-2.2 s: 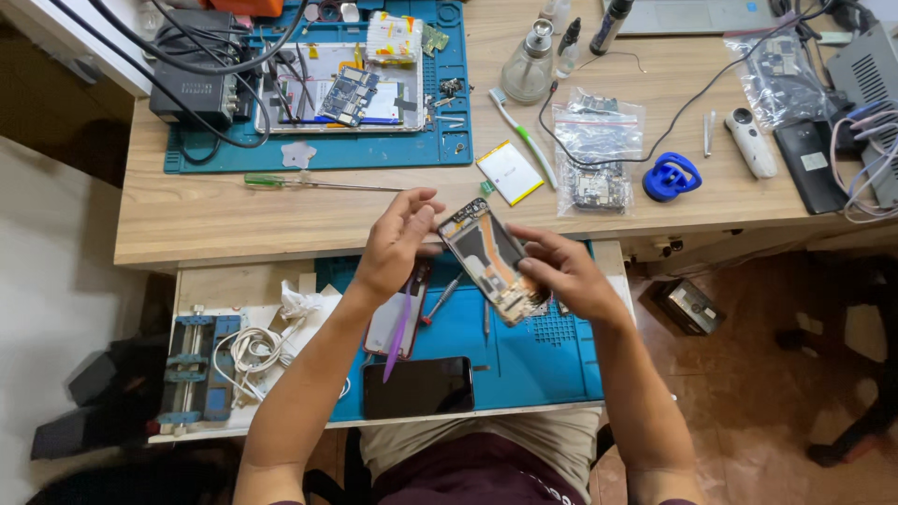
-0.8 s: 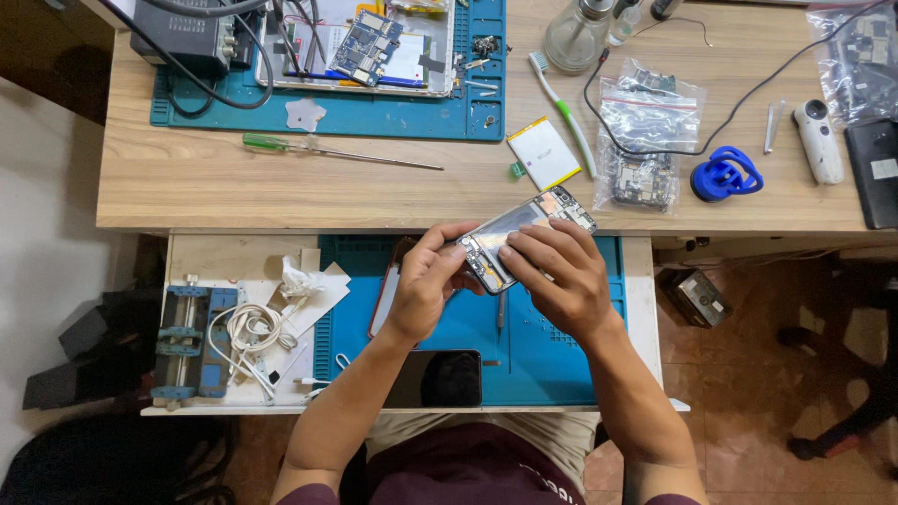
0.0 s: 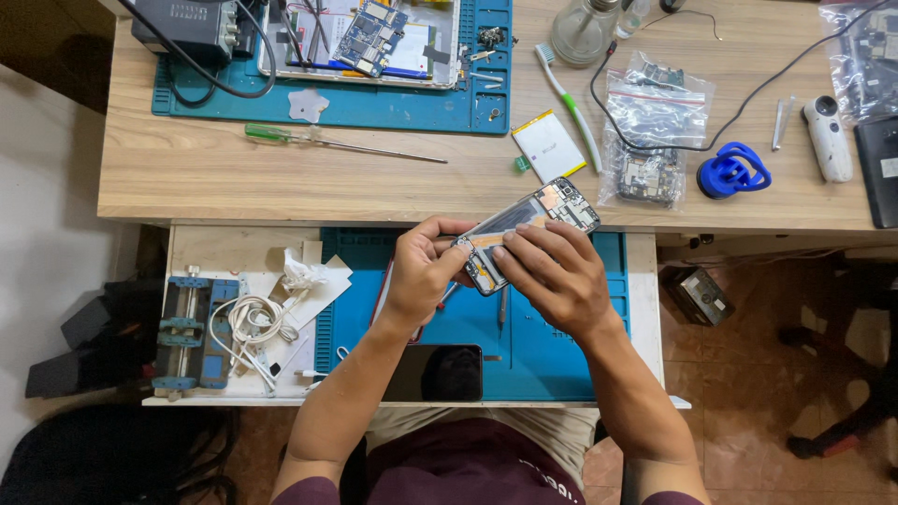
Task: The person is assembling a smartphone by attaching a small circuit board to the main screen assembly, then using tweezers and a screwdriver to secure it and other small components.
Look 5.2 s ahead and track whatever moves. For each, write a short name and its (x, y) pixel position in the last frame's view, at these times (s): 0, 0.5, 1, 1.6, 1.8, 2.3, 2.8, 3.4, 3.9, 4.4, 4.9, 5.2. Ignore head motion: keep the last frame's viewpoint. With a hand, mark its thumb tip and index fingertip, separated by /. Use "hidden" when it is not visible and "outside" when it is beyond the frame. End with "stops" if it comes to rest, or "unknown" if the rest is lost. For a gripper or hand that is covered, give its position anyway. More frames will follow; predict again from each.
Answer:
right hand: (513, 255)/(492, 254) (512, 257)/(494, 256) (511, 257)/(496, 257) (511, 256)/(496, 255) (511, 257)/(496, 257) (512, 253)/(494, 255) (510, 256)/(493, 256) (475, 304)/(482, 254) (471, 289)/(477, 261) stops

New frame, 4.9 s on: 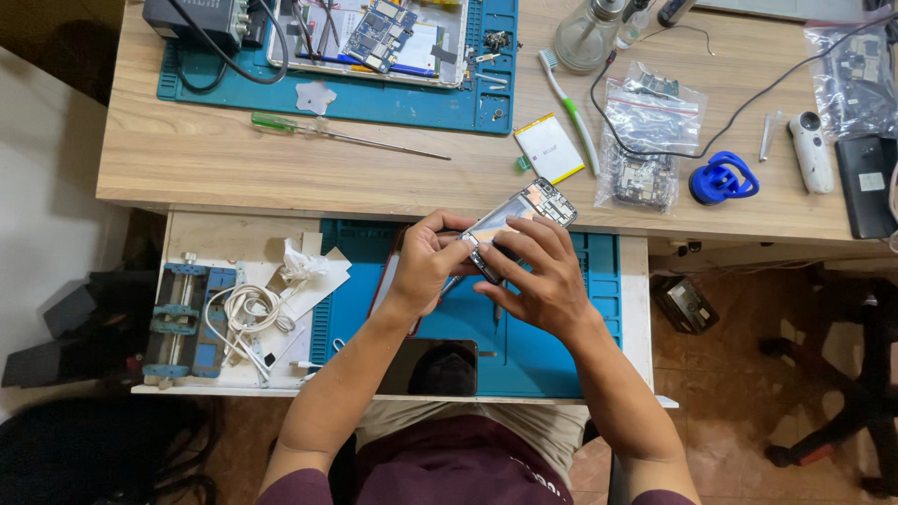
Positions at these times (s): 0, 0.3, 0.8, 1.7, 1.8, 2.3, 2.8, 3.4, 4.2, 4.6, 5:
left hand: (472, 244)/(478, 224) (474, 244)/(479, 226) (477, 243)/(480, 226) (476, 242)/(482, 226) (477, 242)/(483, 226) (474, 241)/(483, 228) (474, 244)/(487, 229) (472, 240)/(482, 226) (467, 248)/(475, 245) stops
right hand: (476, 282)/(478, 250) (478, 283)/(478, 248) (475, 292)/(482, 252) (478, 286)/(484, 255) (479, 285)/(483, 256) (479, 288)/(483, 256) (477, 292)/(482, 258) (478, 287)/(495, 253) (498, 257)/(494, 250) stops

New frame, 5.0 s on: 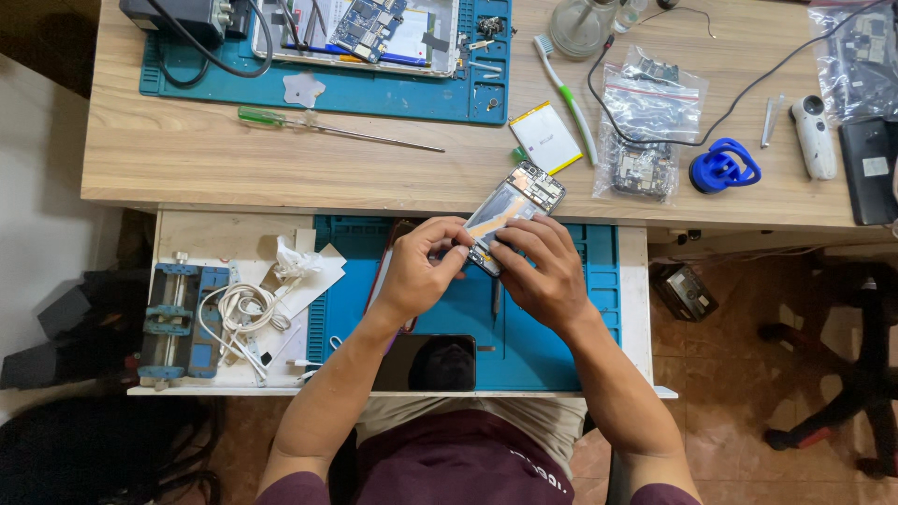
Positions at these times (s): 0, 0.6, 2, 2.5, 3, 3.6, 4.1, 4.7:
opened smartphone screen assembly with orange flex cable: (509, 219) (511, 216) (493, 201) (501, 204) (503, 207) (503, 218) (501, 214) (500, 205)
left hand: (465, 249)/(473, 245) (475, 246)/(475, 218) (487, 248)/(494, 223) (492, 249)/(499, 224) (494, 250)/(503, 227) (473, 239)/(492, 220) (470, 240)/(490, 214) (474, 237)/(492, 211)
right hand: (494, 254)/(488, 247) (498, 252)/(496, 245) (491, 260)/(493, 253) (493, 260)/(495, 256) (494, 259)/(497, 257) (487, 281)/(495, 259) (494, 280)/(502, 258) (501, 260)/(498, 250)

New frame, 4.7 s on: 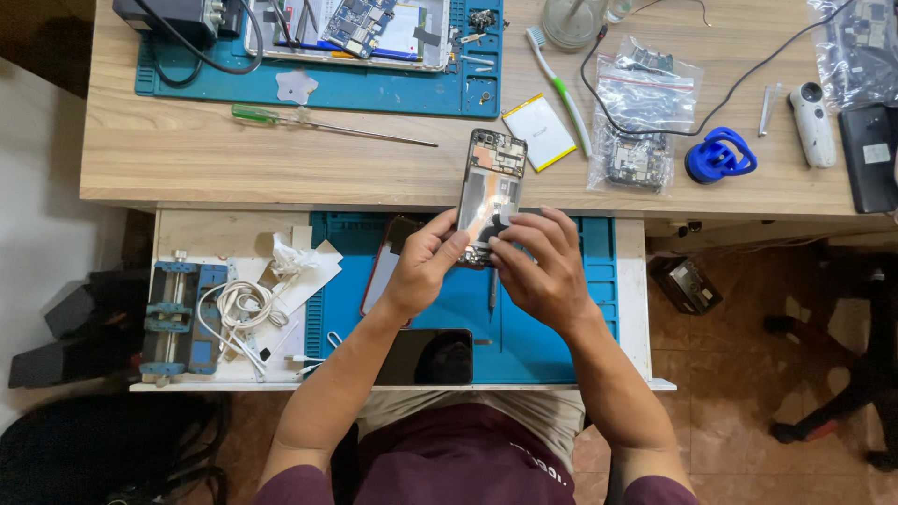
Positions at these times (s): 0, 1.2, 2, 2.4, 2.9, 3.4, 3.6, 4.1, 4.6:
opened smartphone screen assembly with orange flex cable: (490, 198) (217, 212) (280, 197) (402, 184) (486, 191) (479, 179) (488, 180) (491, 176) (485, 181)
curved metal tweezers: hidden hidden (338, 330) (552, 214) (577, 220) (612, 240) (620, 232) stops
left hand: (464, 230)/(482, 204) (188, 271)/(208, 226) (250, 253)/(268, 212) (370, 216)/(392, 188) (481, 231)/(481, 215) (486, 221)/(485, 201) (493, 229)/(494, 212) (495, 245)/(481, 217) (496, 228)/(497, 154)
right hand: (492, 253)/(489, 243) (350, 319)/(361, 327) (336, 335)/(334, 337) (551, 224)/(550, 181) (583, 217)/(581, 204) (584, 230)/(592, 212) (594, 223)/(593, 205) (603, 224)/(595, 207) (604, 226)/(592, 210)

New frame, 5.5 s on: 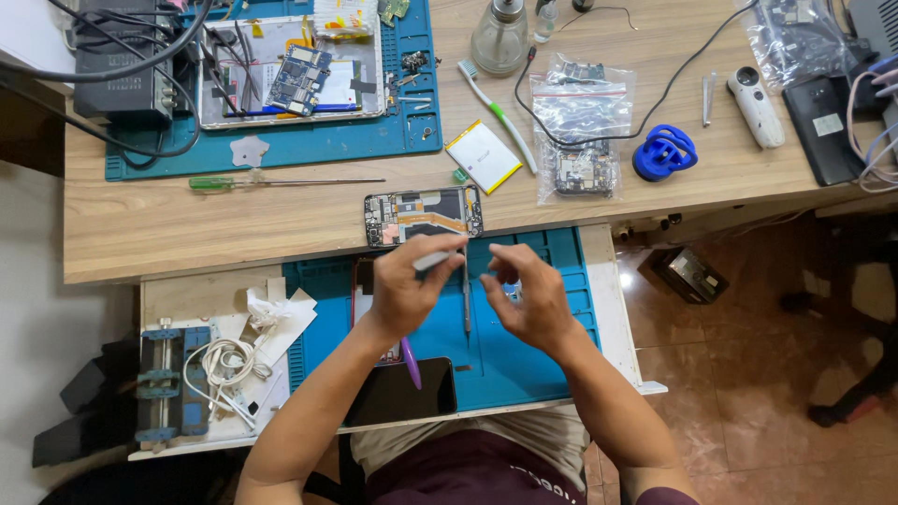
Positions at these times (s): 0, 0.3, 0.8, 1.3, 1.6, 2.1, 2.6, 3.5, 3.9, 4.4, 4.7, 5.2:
curved metal tweezers: (442, 255) (416, 222) (416, 221) (420, 212) (420, 210) (422, 209) (422, 206) (424, 199) (429, 195) (441, 194) stops
left hand: (469, 258)/(468, 241) (435, 218)/(443, 211) (437, 223)/(440, 214) (440, 218)/(442, 206) (441, 218)/(439, 205) (444, 217)/(442, 204) (444, 214)/(445, 202) (444, 212)/(447, 202) (446, 208)/(453, 199) (455, 208)/(462, 202) stops
right hand: (485, 274)/(489, 249) (482, 246)/(491, 229) (481, 238)/(484, 226) (482, 237)/(484, 224) (482, 237)/(484, 224) (483, 236)/(483, 224) (483, 237)/(483, 223) (482, 237)/(482, 221) stops

